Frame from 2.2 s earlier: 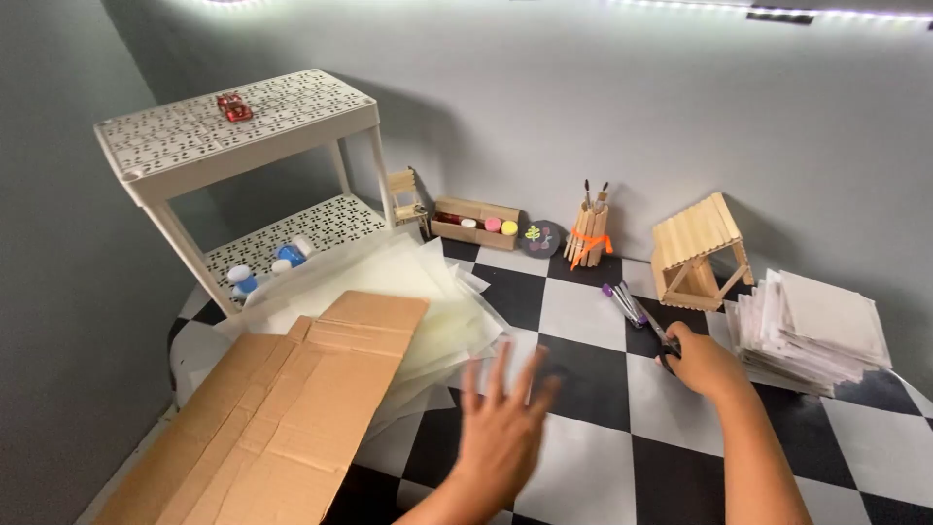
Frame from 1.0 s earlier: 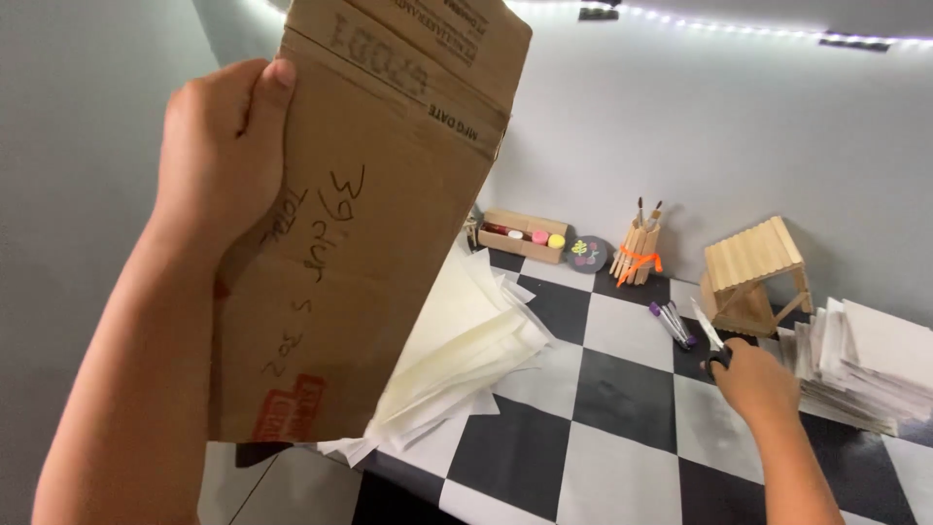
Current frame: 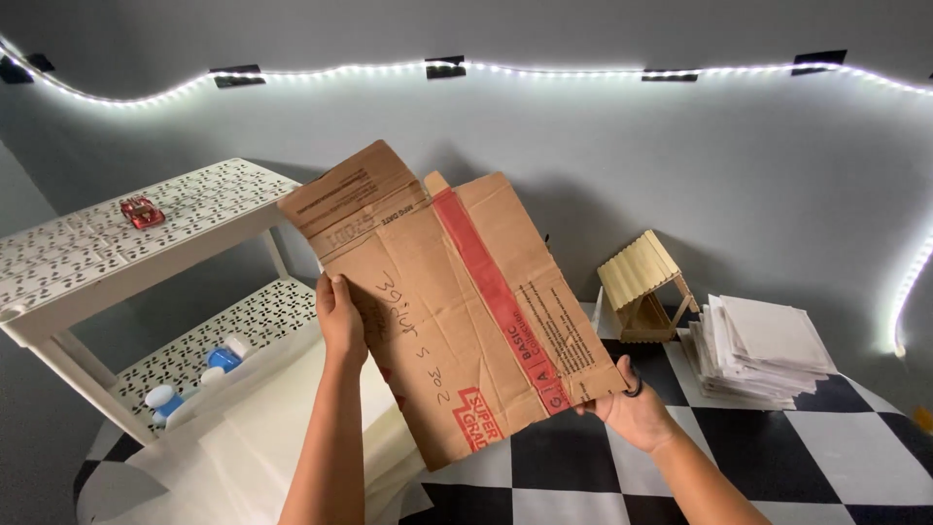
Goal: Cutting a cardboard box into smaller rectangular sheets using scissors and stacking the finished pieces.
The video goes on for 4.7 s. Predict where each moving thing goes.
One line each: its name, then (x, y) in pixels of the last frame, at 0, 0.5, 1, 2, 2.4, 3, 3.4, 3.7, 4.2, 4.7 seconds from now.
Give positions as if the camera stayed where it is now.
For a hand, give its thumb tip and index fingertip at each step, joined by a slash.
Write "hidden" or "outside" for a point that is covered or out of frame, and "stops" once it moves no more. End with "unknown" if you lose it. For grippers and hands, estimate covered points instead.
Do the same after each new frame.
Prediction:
large brown cardboard sheet: (445, 314) (475, 318) (447, 271) (444, 296) (443, 328) (461, 337) (459, 342) (467, 342) (475, 344) (479, 348)
black-handled scissors: (627, 379) (621, 354) (618, 388) (590, 419) (580, 436) (588, 462) (586, 475) (587, 478) (584, 473) (590, 465)
left hand: (334, 278)/(348, 280) (408, 289)/(401, 272) (383, 273)/(372, 249) (390, 291)/(382, 283) (382, 321)/(377, 316) (404, 328)/(399, 326) (403, 330)/(397, 321) (405, 329)/(399, 320) (415, 329)/(410, 320) (420, 331)/(413, 325)
right hand: (622, 355)/(571, 350) (596, 374)/(604, 354) (616, 376)/(577, 354) (610, 436)/(572, 439) (580, 450)/(561, 460) (612, 480)/(562, 478) (590, 486)/(572, 492) (587, 505)/(569, 488) (586, 488)/(564, 480) (590, 472)/(580, 487)

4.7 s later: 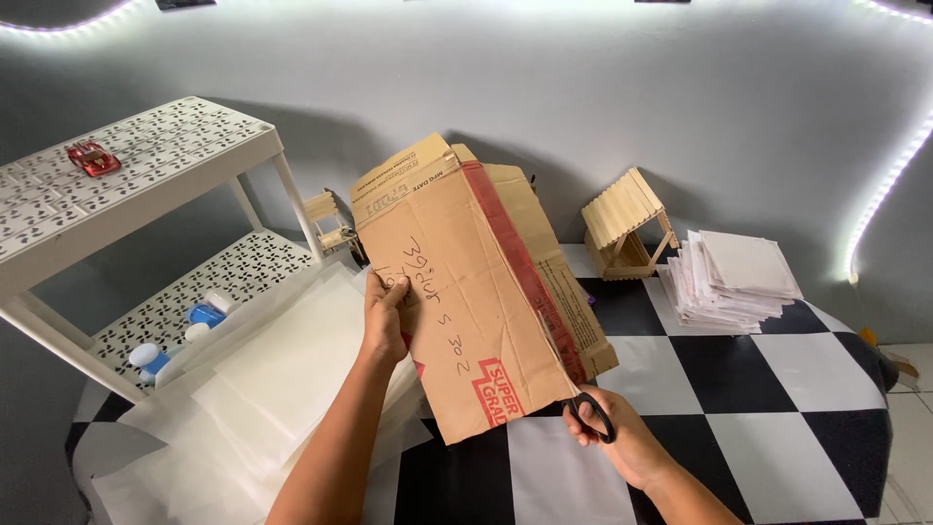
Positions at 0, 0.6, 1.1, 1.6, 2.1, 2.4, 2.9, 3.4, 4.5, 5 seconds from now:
large brown cardboard sheet: (466, 292) (463, 292) (631, 162) (481, 353) (455, 337) (448, 337) (395, 312) (397, 289) (422, 297) (419, 305)
black-handled scissors: (577, 395) (569, 399) (654, 360) (620, 361) (575, 390) (562, 391) (567, 409) (549, 386) (529, 371) (526, 367)
left hand: (404, 279)/(396, 274) (401, 275)/(393, 258) (451, 274)/(486, 259) (435, 386)/(450, 385) (372, 385)/(390, 369) (393, 393)/(398, 323) (369, 348)/(347, 306) (371, 321)/(350, 274) (379, 321)/(363, 273) (383, 321)/(368, 275)
right hand: (579, 401)/(567, 415) (573, 409)/(549, 416) (679, 365)/(623, 372) (609, 383)/(595, 362) (543, 413)/(562, 385) (536, 416)/(551, 394) (583, 422)/(556, 441) (559, 391)/(547, 419) (520, 384)/(522, 361) (524, 381)/(528, 393)

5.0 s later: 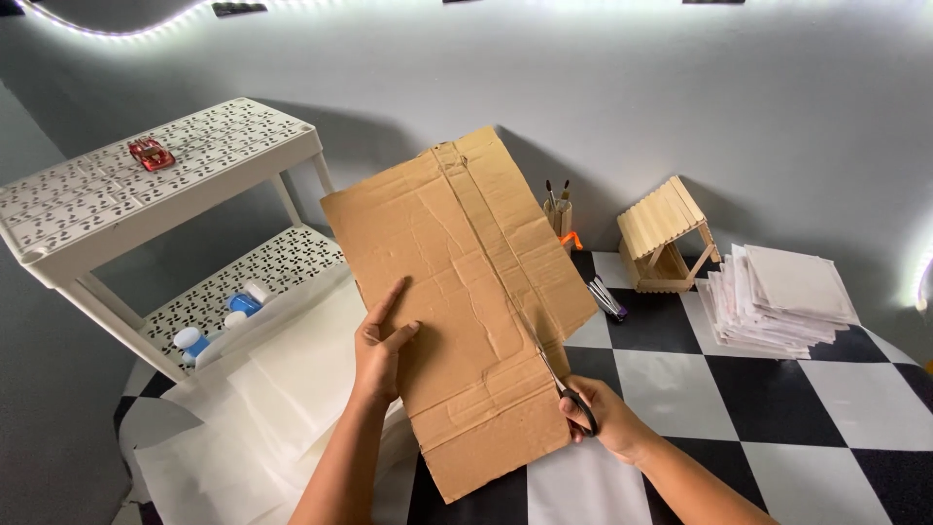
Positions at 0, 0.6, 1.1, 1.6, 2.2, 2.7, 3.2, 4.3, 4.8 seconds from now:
large brown cardboard sheet: (452, 314) (471, 319) (472, 329) (489, 329) (461, 343) (459, 334) (456, 334) (504, 349) (502, 343)
black-handled scissors: (560, 385) (566, 385) (559, 388) (567, 389) (587, 398) (610, 392) (608, 390) (571, 378) (571, 377)
left hand: (416, 328)/(403, 281) (435, 339)/(424, 289) (436, 343)/(426, 292) (445, 351)/(438, 299) (437, 346)/(429, 295) (437, 345)/(427, 295) (435, 345)/(424, 294) (463, 365)/(463, 312) (462, 363)/(459, 310)
right hand: (556, 400)/(560, 412) (560, 393)/(537, 358) (550, 400)/(570, 409) (550, 398)/(590, 415) (603, 407)/(580, 413) (649, 403)/(601, 429) (663, 389)/(606, 431) (558, 391)/(576, 405) (552, 393)/(556, 391)

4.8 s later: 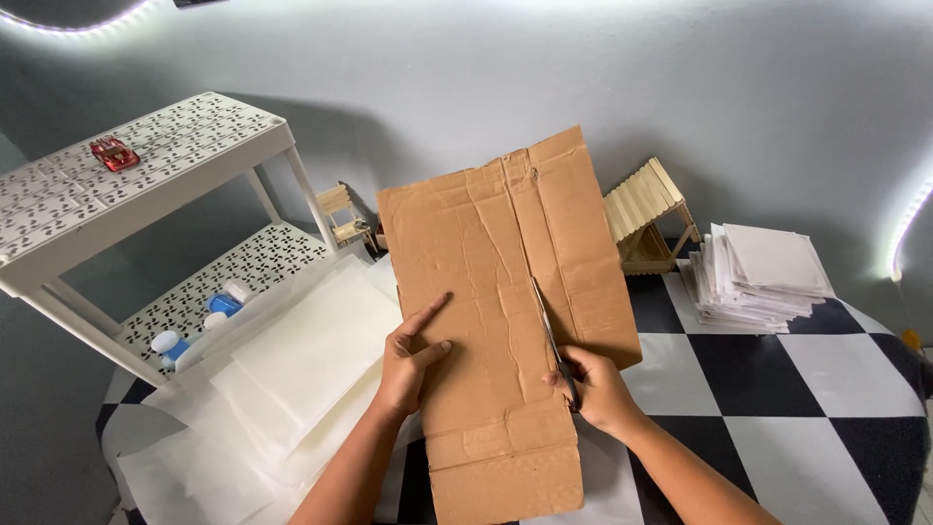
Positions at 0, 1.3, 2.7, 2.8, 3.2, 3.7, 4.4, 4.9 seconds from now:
large brown cardboard sheet: (488, 328) (515, 343) (517, 356) (510, 356) (505, 355) (507, 356) (476, 332) (375, 274)
black-handled scissors: (558, 359) (574, 337) (585, 325) (583, 326) (581, 329) (581, 329) (586, 322) (559, 355)
left hand: (449, 349)/(444, 297) (475, 361)/(471, 309) (481, 376)/(491, 320) (474, 372)/(487, 316) (477, 370)/(484, 315) (477, 371)/(485, 315) (449, 335)/(439, 289) (364, 304)/(277, 292)
right hand: (541, 376)/(545, 373) (556, 346)/(570, 359) (571, 339)/(572, 346) (570, 338)/(572, 343) (568, 336)/(580, 356) (566, 337)/(576, 355) (578, 324)/(571, 339) (560, 358)/(542, 373)

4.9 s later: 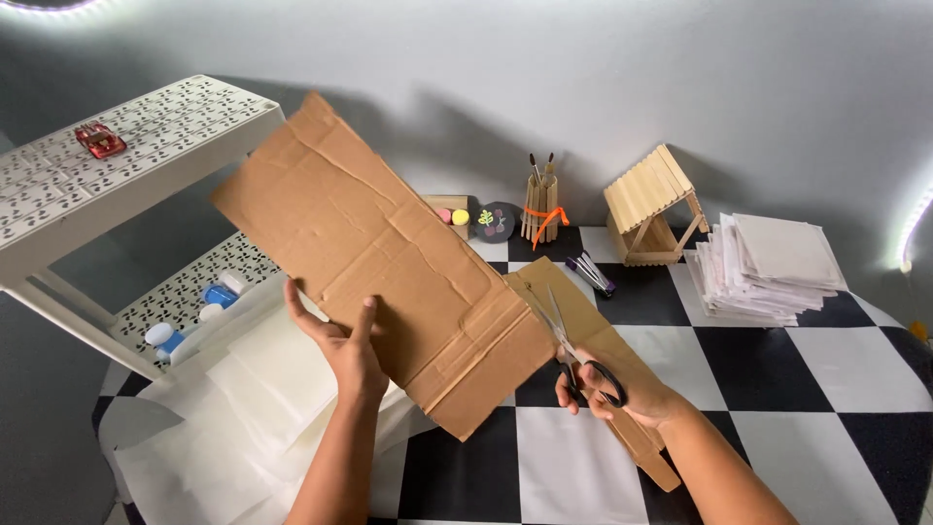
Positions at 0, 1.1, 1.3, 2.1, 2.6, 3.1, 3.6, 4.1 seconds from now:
large brown cardboard sheet: (382, 270) (449, 302) (460, 293) (380, 273) (429, 288) (430, 289) (431, 290) (448, 301)
black-handled scissors: (573, 354) (613, 327) (603, 347) (592, 352) (552, 368) (554, 367) (556, 364) (564, 353)
left hand: (371, 301)/(281, 289) (410, 316)/(395, 288) (426, 319)/(394, 292) (398, 307)/(403, 295) (442, 322)/(458, 324) (440, 324)/(441, 313) (442, 326)/(452, 321) (459, 338)/(461, 330)
right hand: (575, 359)/(555, 372) (607, 355)/(588, 333) (582, 378)/(577, 325) (597, 365)/(570, 362) (549, 374)/(531, 377) (549, 373)/(539, 384) (537, 375)/(543, 383) (550, 362)/(552, 375)

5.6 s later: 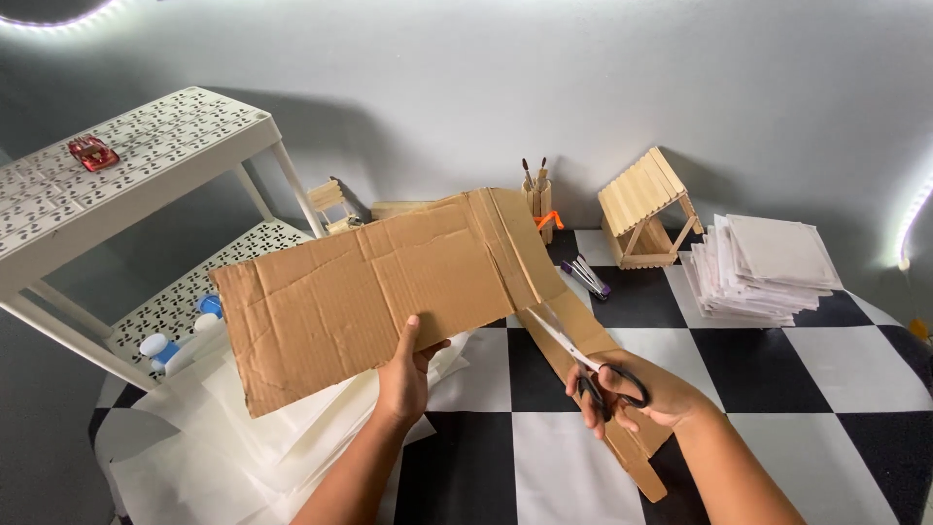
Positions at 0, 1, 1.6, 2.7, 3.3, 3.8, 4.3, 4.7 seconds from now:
large brown cardboard sheet: (379, 299) (444, 311) (451, 318) (461, 305) (446, 302) (420, 278) (459, 288) (462, 289)
black-handled scissors: (590, 365) (584, 341) (589, 343) (597, 325) (596, 326) (548, 374) stops
left hand: (415, 318)/(422, 316) (474, 349)/(478, 341) (485, 356)/(497, 357) (433, 336)/(438, 350) (418, 336)/(416, 337) (437, 326)/(452, 341) (470, 338)/(500, 360) (474, 340)/(501, 359)
right hand: (602, 371)/(574, 397) (582, 349)/(564, 364) (573, 344)/(570, 360) (580, 330)/(584, 349) (581, 330)/(585, 347) (550, 391)/(531, 393) (537, 387)/(531, 390) (529, 387)/(534, 393)

